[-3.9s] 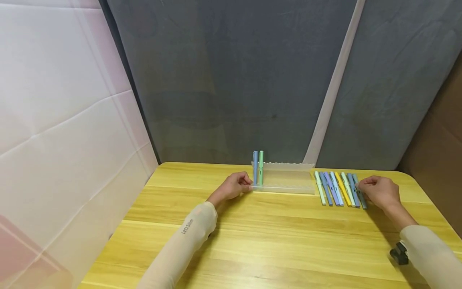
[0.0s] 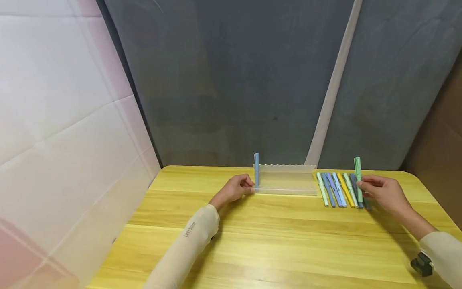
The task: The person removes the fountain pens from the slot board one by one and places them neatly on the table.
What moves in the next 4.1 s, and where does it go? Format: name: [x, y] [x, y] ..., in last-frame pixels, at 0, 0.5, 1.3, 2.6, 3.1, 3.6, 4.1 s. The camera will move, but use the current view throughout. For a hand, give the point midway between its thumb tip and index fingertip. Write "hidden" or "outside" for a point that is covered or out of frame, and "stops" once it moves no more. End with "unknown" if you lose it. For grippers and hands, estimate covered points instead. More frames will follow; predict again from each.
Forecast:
blue fountain pen: [257, 170] [257, 170] [257, 170] [257, 170] [257, 170] [257, 171] [267, 165]

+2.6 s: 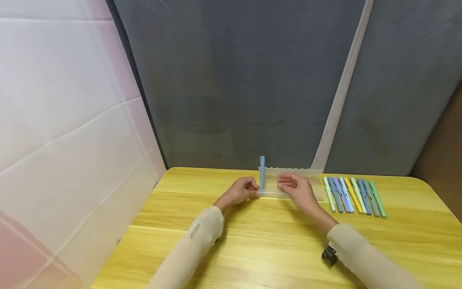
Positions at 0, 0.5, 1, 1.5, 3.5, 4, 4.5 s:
blue fountain pen: [262, 173] [262, 173] [262, 174] [273, 168] [389, 198] stops
right hand: [268, 180] [255, 176] [252, 177] [262, 171] [374, 198] stops

